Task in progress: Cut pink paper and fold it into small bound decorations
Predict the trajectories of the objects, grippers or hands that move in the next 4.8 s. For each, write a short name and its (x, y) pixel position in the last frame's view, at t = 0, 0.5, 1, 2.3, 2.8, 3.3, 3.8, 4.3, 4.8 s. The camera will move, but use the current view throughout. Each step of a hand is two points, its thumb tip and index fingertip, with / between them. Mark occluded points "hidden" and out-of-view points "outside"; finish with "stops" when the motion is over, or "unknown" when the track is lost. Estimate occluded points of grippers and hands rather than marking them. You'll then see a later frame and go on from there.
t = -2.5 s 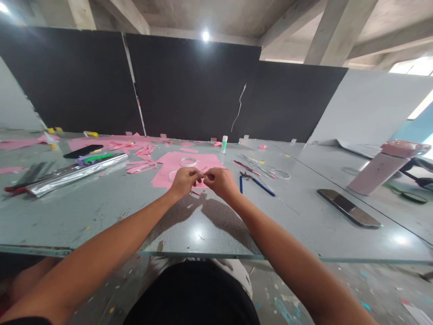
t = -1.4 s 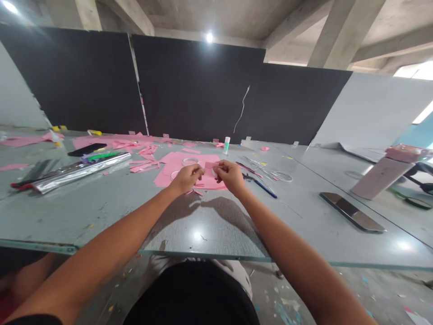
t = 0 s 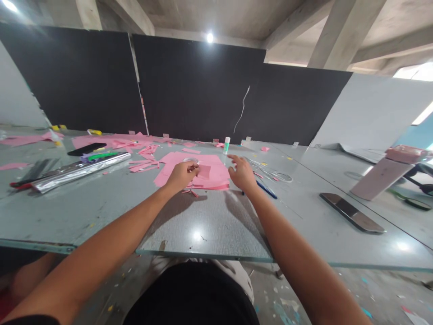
small folded pink paper decoration: (204, 171) (208, 173) (200, 169) (211, 174) (215, 169) (209, 169) (206, 169) (206, 167) (203, 173)
narrow folded pink paper strips: (192, 192) (192, 192) (192, 192) (194, 193) (199, 193) (203, 173) (203, 177) (204, 174) hidden
left hand: (201, 169)/(199, 172) (197, 172)/(194, 176) (199, 169)/(193, 174) (192, 189)/(188, 188) (200, 189)/(195, 189) (202, 167)/(197, 168) (202, 167)/(199, 167) (201, 162)/(196, 166) (203, 165)/(198, 169)
right hand: (228, 168)/(225, 161) (210, 174)/(215, 176) (226, 168)/(222, 167) (216, 177)/(217, 178) (213, 174)/(215, 175) (208, 172)/(211, 173) (205, 171)/(212, 173) (213, 173)/(216, 173) (208, 177)/(204, 172)

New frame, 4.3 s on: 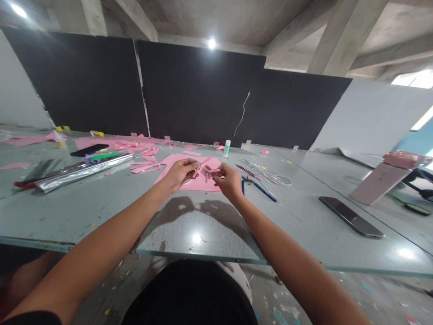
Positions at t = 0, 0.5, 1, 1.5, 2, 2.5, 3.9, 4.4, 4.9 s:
small folded pink paper decoration: (206, 170) (204, 176) (205, 179) (206, 181) (203, 181) (203, 180) stops
left hand: (202, 164)/(197, 168) (204, 167)/(199, 171) (207, 172)/(201, 176) (206, 174)/(201, 178) (206, 173)/(200, 176) (207, 175)/(202, 177) (211, 178)/(205, 182) (209, 172)/(203, 177) (210, 173)/(204, 178)
right hand: (213, 176)/(217, 175) (209, 179)/(205, 174) (206, 177)/(208, 179) (204, 177)/(207, 179) (203, 181)/(203, 180) (199, 183)/(206, 180) (201, 182)/(205, 184) (203, 177)/(206, 184) (200, 178)/(205, 185)

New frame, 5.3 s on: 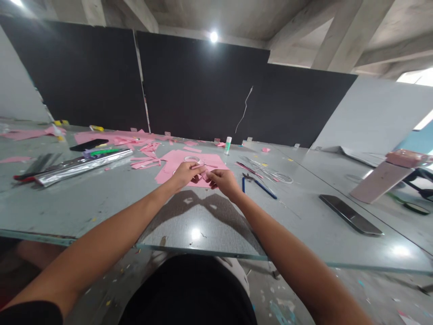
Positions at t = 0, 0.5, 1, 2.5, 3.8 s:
left hand: (209, 167)/(202, 172) (210, 175)/(205, 175) (209, 169)/(212, 174) (213, 180)/(212, 185) (206, 164)/(202, 163)
right hand: (205, 171)/(207, 179) (207, 170)/(208, 177) (213, 165)/(213, 171) (212, 162)/(213, 170) (210, 165)/(207, 171)

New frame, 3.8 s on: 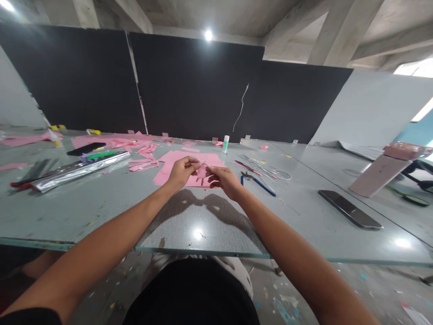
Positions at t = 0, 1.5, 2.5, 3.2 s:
small folded pink paper decoration: (202, 172) (204, 176) (206, 179) (200, 196)
left hand: (204, 165)/(199, 164) (207, 170)/(203, 169) (204, 169)/(201, 170) (182, 181)/(181, 181)
right hand: (208, 166)/(205, 172) (209, 166)/(210, 176) (208, 170)/(210, 176) (209, 183)/(211, 191)

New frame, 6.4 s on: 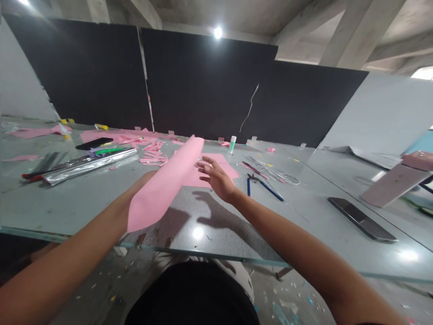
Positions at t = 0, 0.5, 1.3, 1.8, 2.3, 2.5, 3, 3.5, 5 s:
large notched pink paper sheet: hidden hidden (175, 196) (167, 212) (168, 213) (168, 213) (168, 213) (173, 217) (170, 222)
slim dark red craft knife: (252, 169) (252, 169) (252, 169) (253, 168) (253, 168) (253, 151) (192, 174) (202, 203) (205, 199)
right hand: (203, 169)/(198, 162) (189, 180)/(180, 174) (196, 184)/(196, 183) (222, 167)/(217, 166) (264, 172)/(264, 170) (258, 159)/(256, 154) (194, 181)/(195, 189) (211, 208)/(203, 202) (213, 205)/(206, 201)

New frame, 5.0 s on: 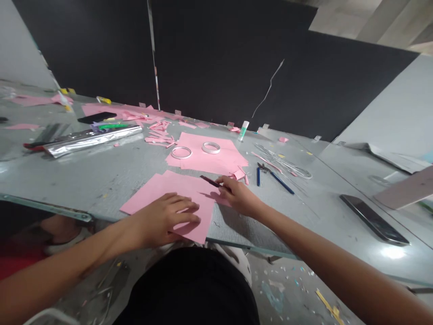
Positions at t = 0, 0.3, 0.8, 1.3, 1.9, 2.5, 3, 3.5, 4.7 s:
large notched pink paper sheet: (176, 203) (178, 200) (178, 200) (178, 200) (178, 200) (178, 200) (178, 200) (181, 196) (193, 189)
slim dark red craft knife: (213, 183) (214, 183) (199, 185) (190, 185) (205, 190) (219, 195) (229, 190) (197, 197) (209, 191)
left hand: (187, 235)/(199, 225) (194, 217)/(195, 220) (188, 199)/(185, 177) (186, 201)/(184, 176) (186, 200)/(186, 179) (185, 200)/(187, 178) (177, 193)/(180, 179) (167, 193)/(161, 192) (189, 199)/(189, 191)
right hand: (219, 190)/(213, 185) (221, 187)/(213, 183) (207, 188)/(197, 184) (201, 190)/(189, 186) (216, 193)/(205, 190) (233, 199)/(219, 195) (240, 194)/(227, 188) (214, 197)/(203, 195) (212, 200)/(209, 204)

